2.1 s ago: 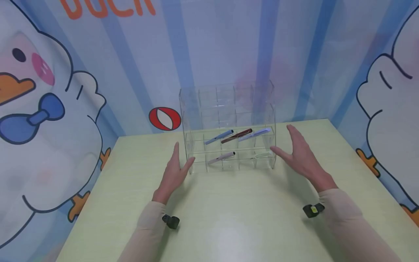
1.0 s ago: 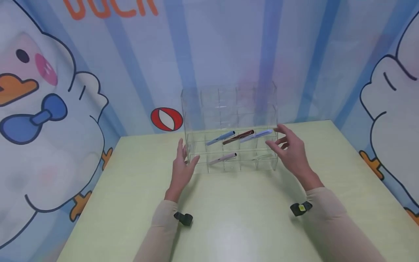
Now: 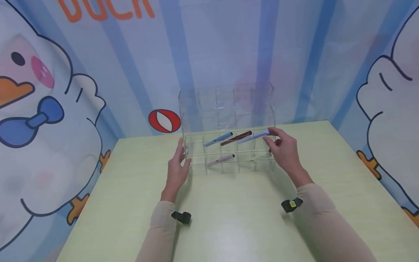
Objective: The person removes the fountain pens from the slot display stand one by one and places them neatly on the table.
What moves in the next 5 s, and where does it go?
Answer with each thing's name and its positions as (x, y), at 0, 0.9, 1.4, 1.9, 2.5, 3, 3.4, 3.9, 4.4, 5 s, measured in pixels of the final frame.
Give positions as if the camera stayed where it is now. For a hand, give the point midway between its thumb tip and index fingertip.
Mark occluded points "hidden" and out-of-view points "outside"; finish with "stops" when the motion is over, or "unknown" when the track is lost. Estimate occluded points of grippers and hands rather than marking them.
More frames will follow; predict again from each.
lavender fountain pen: (253, 137) (253, 137) (256, 135) (263, 134) (270, 132) (271, 136) (264, 142) (254, 153) (247, 162) (241, 176)
right hand: (260, 133) (259, 132) (262, 130) (271, 130) (279, 129) (281, 130) (274, 134) (263, 140) (254, 144) (242, 153)

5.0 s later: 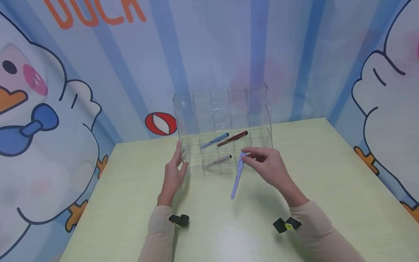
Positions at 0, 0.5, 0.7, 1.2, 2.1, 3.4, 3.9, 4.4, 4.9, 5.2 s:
lavender fountain pen: (238, 176) (228, 190) (229, 192) (231, 207) (230, 213) stops
right hand: (238, 153) (226, 166) (226, 167) (224, 179) (224, 187) (223, 191) (222, 191) (222, 190) (223, 184) (224, 178)

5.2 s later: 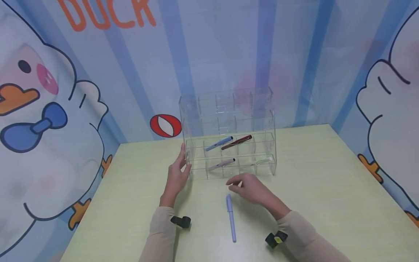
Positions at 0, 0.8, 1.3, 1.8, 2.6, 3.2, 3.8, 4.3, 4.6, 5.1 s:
dark red fountain pen: (237, 142) (237, 142) (237, 142) (237, 142) (237, 142) (237, 142) (237, 142) (239, 141) (242, 139) (249, 134)
right hand: (226, 181) (237, 156) (244, 143) (244, 137) (241, 135) (241, 136) (239, 138) (240, 137) (242, 136) (252, 131)

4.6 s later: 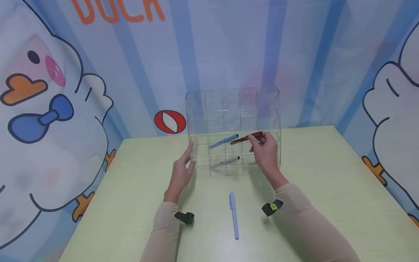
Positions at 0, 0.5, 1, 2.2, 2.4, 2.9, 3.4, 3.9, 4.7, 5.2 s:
dark red fountain pen: (247, 138) (255, 133) (264, 131) (271, 138) (274, 137) (272, 144) (264, 152) (254, 172) (253, 194) (250, 199)
right hand: (247, 135) (257, 130) (266, 129) (278, 127) (281, 127) (278, 129) (268, 134) (250, 152) (245, 171) (242, 178)

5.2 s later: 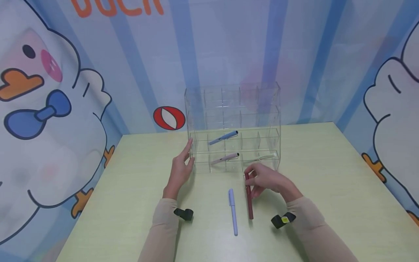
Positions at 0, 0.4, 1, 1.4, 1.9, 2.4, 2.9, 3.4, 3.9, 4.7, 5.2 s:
dark red fountain pen: (249, 196) (248, 198) (244, 200) (243, 205) (242, 208) stops
right hand: (241, 174) (240, 177) (238, 180) (236, 184) (236, 187) (235, 191) (235, 192) (236, 192) (237, 186) (235, 161) (238, 143)

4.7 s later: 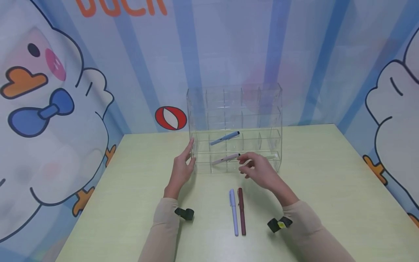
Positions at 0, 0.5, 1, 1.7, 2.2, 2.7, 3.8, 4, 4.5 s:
blue fountain pen: (225, 138) (225, 138) (225, 138) (225, 138) (225, 138) (225, 138) (236, 132) (241, 130) (253, 138)
right hand: (236, 162) (239, 144) (238, 136) (229, 134) (229, 134) (230, 132) (244, 125) (250, 123) (260, 123)

